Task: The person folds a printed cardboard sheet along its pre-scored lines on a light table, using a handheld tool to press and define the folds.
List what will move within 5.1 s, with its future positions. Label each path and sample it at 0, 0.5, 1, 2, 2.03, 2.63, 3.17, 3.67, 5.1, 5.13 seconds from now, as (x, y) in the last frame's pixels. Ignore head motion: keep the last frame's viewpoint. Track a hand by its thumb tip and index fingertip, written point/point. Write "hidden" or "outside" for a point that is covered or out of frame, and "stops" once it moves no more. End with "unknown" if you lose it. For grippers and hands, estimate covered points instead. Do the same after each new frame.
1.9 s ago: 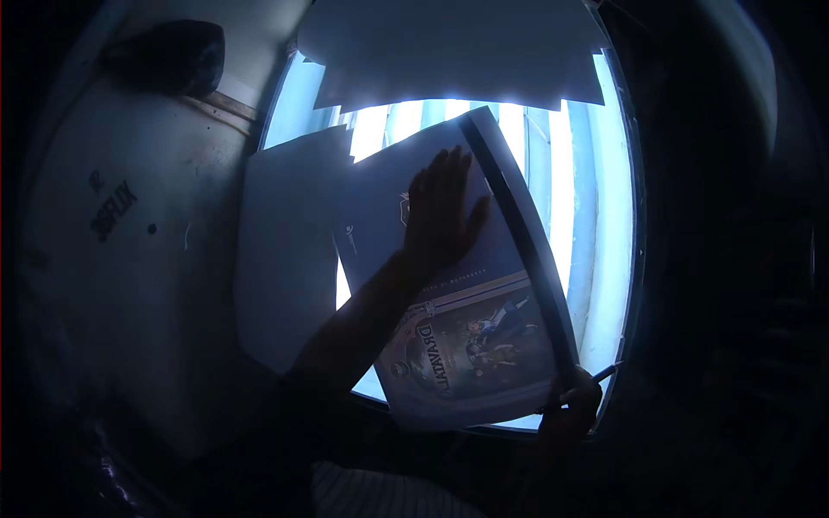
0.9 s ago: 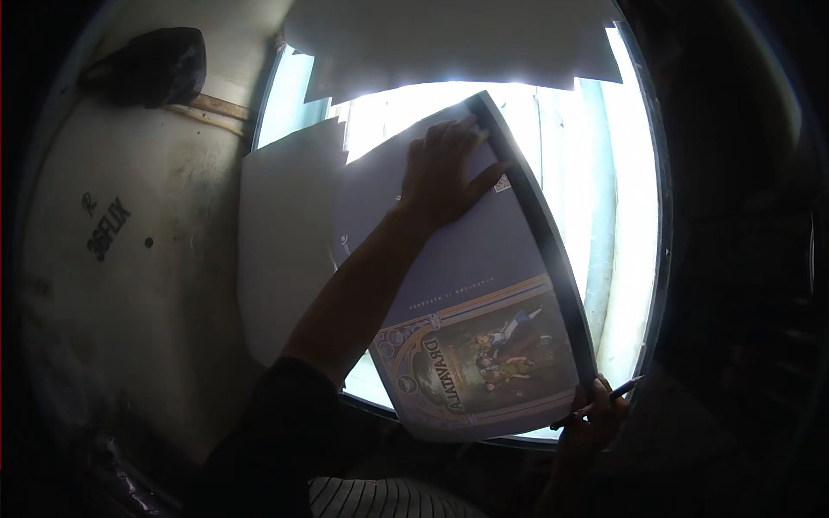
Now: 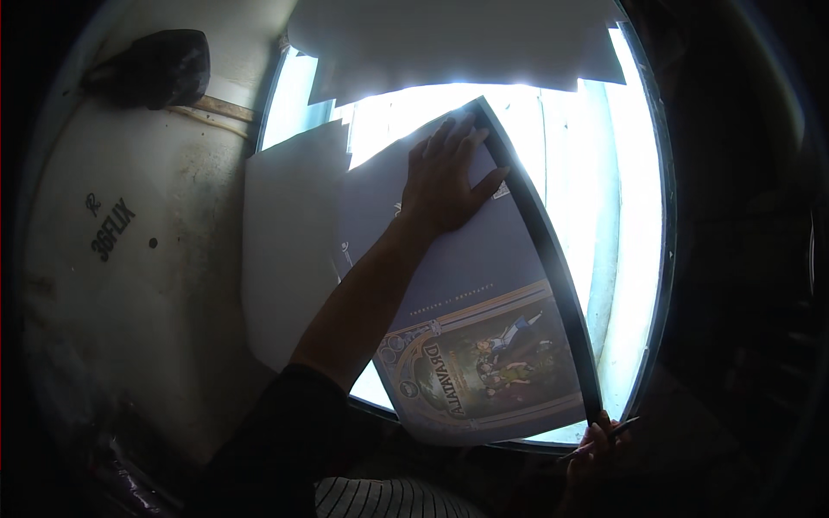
long dark metal ruler: (553, 262) (549, 265) (548, 263) (554, 309) (554, 309) (554, 310) (563, 293) (548, 268) (554, 284) (551, 282)
left hand: (503, 172)/(479, 126) (501, 172)/(474, 126) (498, 171)/(471, 124) (495, 167)/(473, 112) (496, 168)/(474, 113) (497, 173)/(476, 113) (509, 191)/(479, 125) (508, 197)/(471, 124) (508, 196)/(475, 131) (501, 192)/(468, 131)
right hand: (590, 432)/(594, 425) (585, 432)/(591, 425) (585, 431)/(587, 425) (575, 434)/(588, 433) (575, 434)/(588, 433) (573, 432)/(589, 432) (586, 442)/(592, 449) (587, 438)/(591, 441) (583, 441)/(597, 439) (579, 441)/(595, 438)

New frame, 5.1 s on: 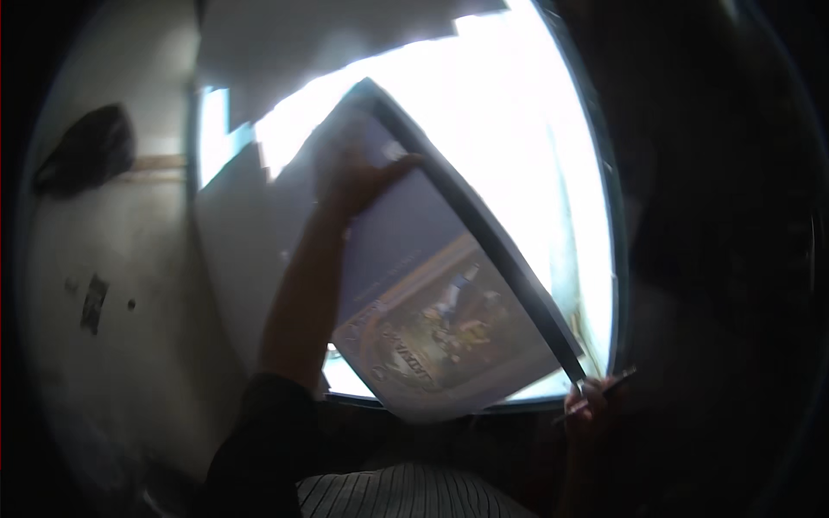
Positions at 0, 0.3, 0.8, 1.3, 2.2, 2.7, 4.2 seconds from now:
long dark metal ruler: (484, 231) (491, 248) (493, 252) (490, 231) (479, 220) (474, 205) (473, 259)
pen-shaped scoring tool: (597, 394) (594, 396) (588, 399) (595, 397) (598, 394) (486, 120) (589, 340)
left hand: (413, 156)/(366, 109) (412, 144)/(369, 90) (404, 145)/(368, 81) (424, 158)/(372, 99) (424, 163)/(365, 100) (444, 177)/(371, 95) (426, 297)/(363, 271)
right hand: (573, 389)/(586, 383) (578, 381)/(581, 381) (566, 385)/(573, 385) (576, 388)/(581, 394) (581, 379)/(589, 380) (476, 130)/(473, 106) (527, 360)/(587, 319)

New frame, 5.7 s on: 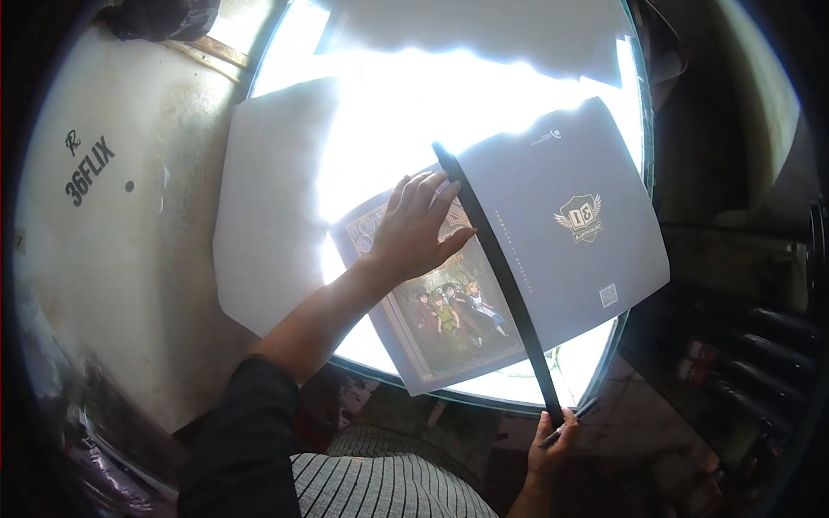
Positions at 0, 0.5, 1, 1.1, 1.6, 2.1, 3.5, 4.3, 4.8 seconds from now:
long dark metal ruler: (505, 278) (508, 288) (523, 280) (520, 280) (521, 282) (517, 278) (519, 301) stops
left hand: (471, 234)/(461, 181) (468, 228)/(463, 174) (492, 213)/(475, 164) (488, 212)/(471, 164) (495, 215)/(473, 163) unknown
right hand: (545, 414)/(561, 407) (541, 426)/(555, 413) (547, 422)/(558, 410) (547, 421)/(557, 410) (549, 421)/(561, 408) (549, 420)/(562, 405) (541, 434)/(546, 418) stops

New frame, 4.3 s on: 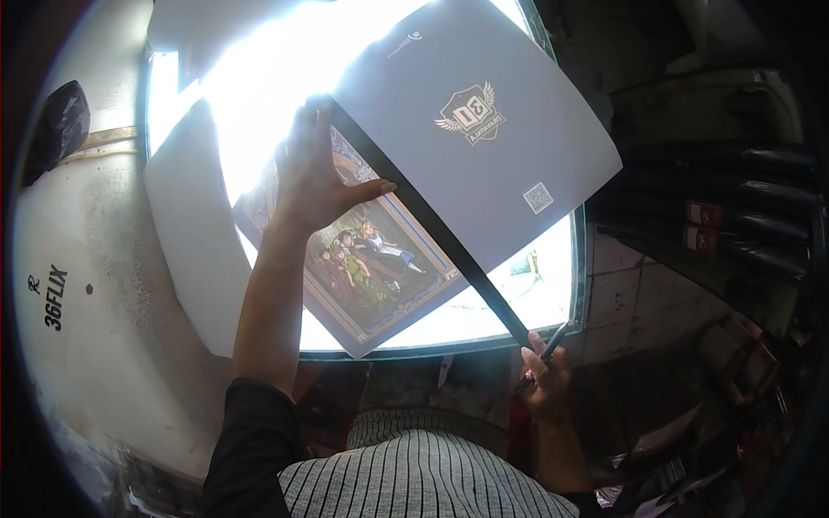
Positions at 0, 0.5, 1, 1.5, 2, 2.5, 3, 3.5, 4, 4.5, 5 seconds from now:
long dark metal ruler: (435, 225) (437, 225) (437, 205) (441, 204) (439, 205) (428, 218) (432, 225) (431, 225) (431, 225) (431, 224) (429, 206)

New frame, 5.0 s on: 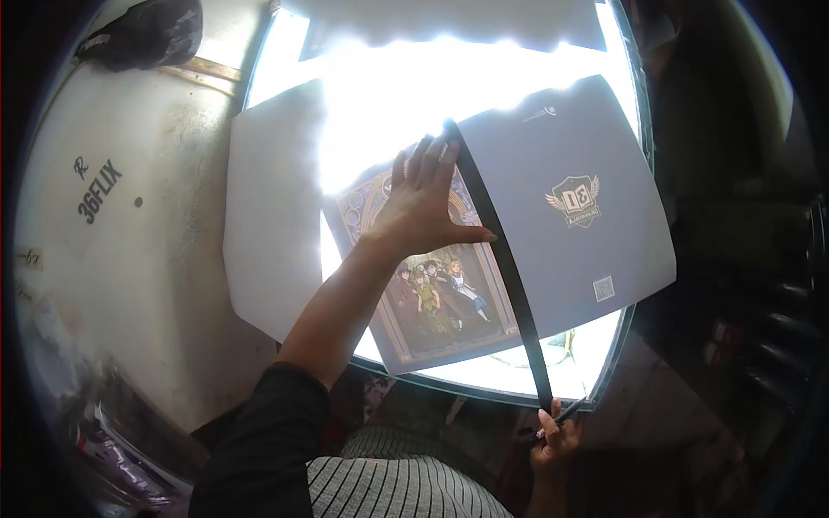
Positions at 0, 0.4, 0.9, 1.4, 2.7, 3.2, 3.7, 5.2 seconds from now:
long dark metal ruler: (506, 262) (508, 257) (514, 269) hidden (511, 267) (500, 281) (495, 275) (505, 267)
pen-shaped scoring tool: (560, 418) (563, 417) (570, 430) (646, 255) (558, 291) (552, 419) stops
right hand: (545, 422)/(543, 412) (547, 420)/(543, 410) (563, 425)/(562, 416) (633, 256)/(648, 247) (540, 275)/(544, 271) (525, 418)/(545, 404) (529, 417)/(543, 397) (537, 420)/(546, 399)

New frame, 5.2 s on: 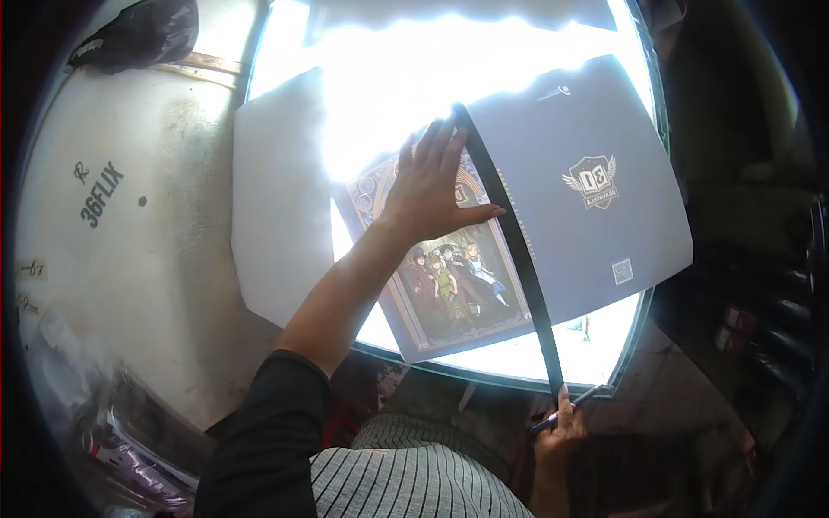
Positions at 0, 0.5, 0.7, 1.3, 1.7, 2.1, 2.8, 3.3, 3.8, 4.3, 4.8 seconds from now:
long dark metal ruler: (519, 250) (517, 247) (517, 247) (522, 252) (513, 259) (500, 256) (499, 254) (500, 255) (514, 259) (519, 247) (518, 248)
pen-shaped scoring tool: (565, 411) (564, 407) (565, 407) (565, 412) (564, 408) (561, 406) (560, 405) (559, 406) (570, 410) (530, 142) (524, 137)
right hand: (552, 406)/(562, 384) (560, 408)/(563, 382) (559, 407)/(564, 382) (560, 411)/(564, 385) (555, 407)/(561, 383) (549, 405)/(561, 381) (549, 405)/(562, 378) (548, 405)/(562, 378) (555, 405)/(570, 381) (510, 138)/(510, 121) (498, 136)/(496, 131)

